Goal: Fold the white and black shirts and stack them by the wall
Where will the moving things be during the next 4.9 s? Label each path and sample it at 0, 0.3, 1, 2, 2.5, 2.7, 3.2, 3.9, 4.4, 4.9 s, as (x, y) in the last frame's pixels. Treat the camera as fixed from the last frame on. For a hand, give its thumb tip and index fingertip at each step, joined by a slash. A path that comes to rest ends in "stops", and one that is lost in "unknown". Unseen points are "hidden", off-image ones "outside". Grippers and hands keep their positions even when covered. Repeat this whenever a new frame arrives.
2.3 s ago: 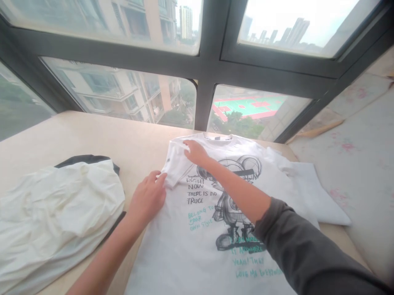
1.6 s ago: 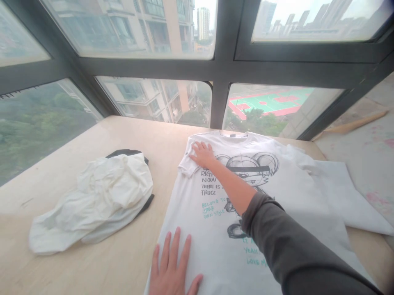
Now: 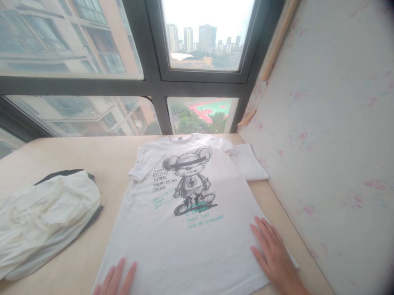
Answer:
white T-shirt with cartoon mouse print: (191, 201) (191, 201) (191, 201) (191, 196) (190, 193) (189, 196) (191, 191) stops
right hand: (254, 245)/(250, 224) (254, 256)/(250, 234) (272, 227)/(269, 219) unknown

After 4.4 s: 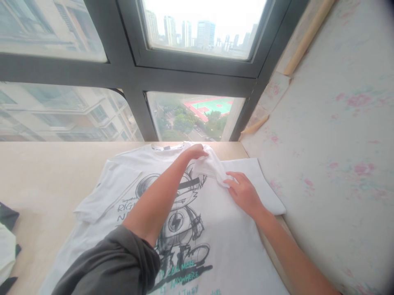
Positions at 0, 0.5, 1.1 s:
left hand: (208, 152)/(205, 151) (205, 153)/(201, 149) (200, 155)/(196, 152)
right hand: (233, 186)/(223, 182) (236, 182)/(231, 180) (230, 179)/(228, 175)

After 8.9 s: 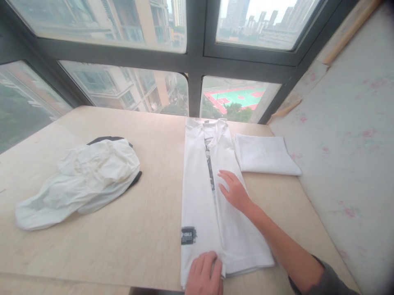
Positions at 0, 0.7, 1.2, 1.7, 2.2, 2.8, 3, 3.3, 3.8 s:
white T-shirt with cartoon mouse print: (212, 187) (211, 182) (219, 187) (219, 190) (220, 192) (217, 193) stops
left hand: (213, 276)/(222, 266) (210, 268)/(215, 244) (219, 279)/(224, 259) (218, 257)/(219, 234) (219, 248)/(222, 232) (214, 197)/(208, 183) (214, 198)/(208, 183) (214, 193)/(208, 180) (206, 172)/(202, 163)
right hand: (222, 185)/(218, 175) (227, 225)/(222, 207) (238, 272)/(231, 252) (252, 269)/(241, 266) (255, 276)/(239, 268) (267, 270)/(252, 262) (268, 276)/(255, 270) (260, 260)/(251, 254) (230, 234)/(225, 216)

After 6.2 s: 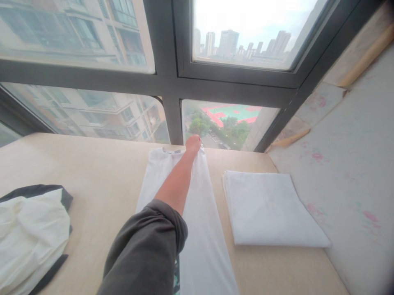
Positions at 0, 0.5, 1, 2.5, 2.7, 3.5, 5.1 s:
white T-shirt with cartoon mouse print: (188, 229) (183, 228) (179, 262) outside outside outside outside
left hand: (202, 142)/(199, 140) (208, 157)/(206, 153) (178, 217)/(183, 203) unknown

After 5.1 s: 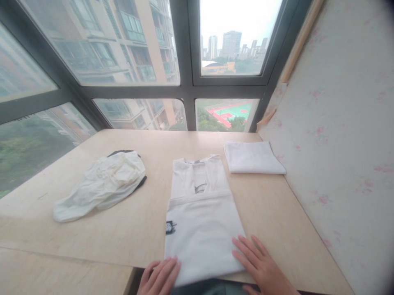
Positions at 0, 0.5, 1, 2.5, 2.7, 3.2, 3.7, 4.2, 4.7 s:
white T-shirt with cartoon mouse print: (202, 217) (206, 226) (201, 191) (203, 201) (202, 201) (203, 202) (200, 208) (237, 171) (247, 152)
right hand: (246, 278)/(232, 254) (266, 242)/(263, 225) (227, 175)/(223, 168) (207, 190)/(208, 179) (210, 187)/(211, 178) (234, 194)/(235, 195) (232, 198)/(231, 198) (269, 164)/(267, 161) (272, 159)/(269, 154)

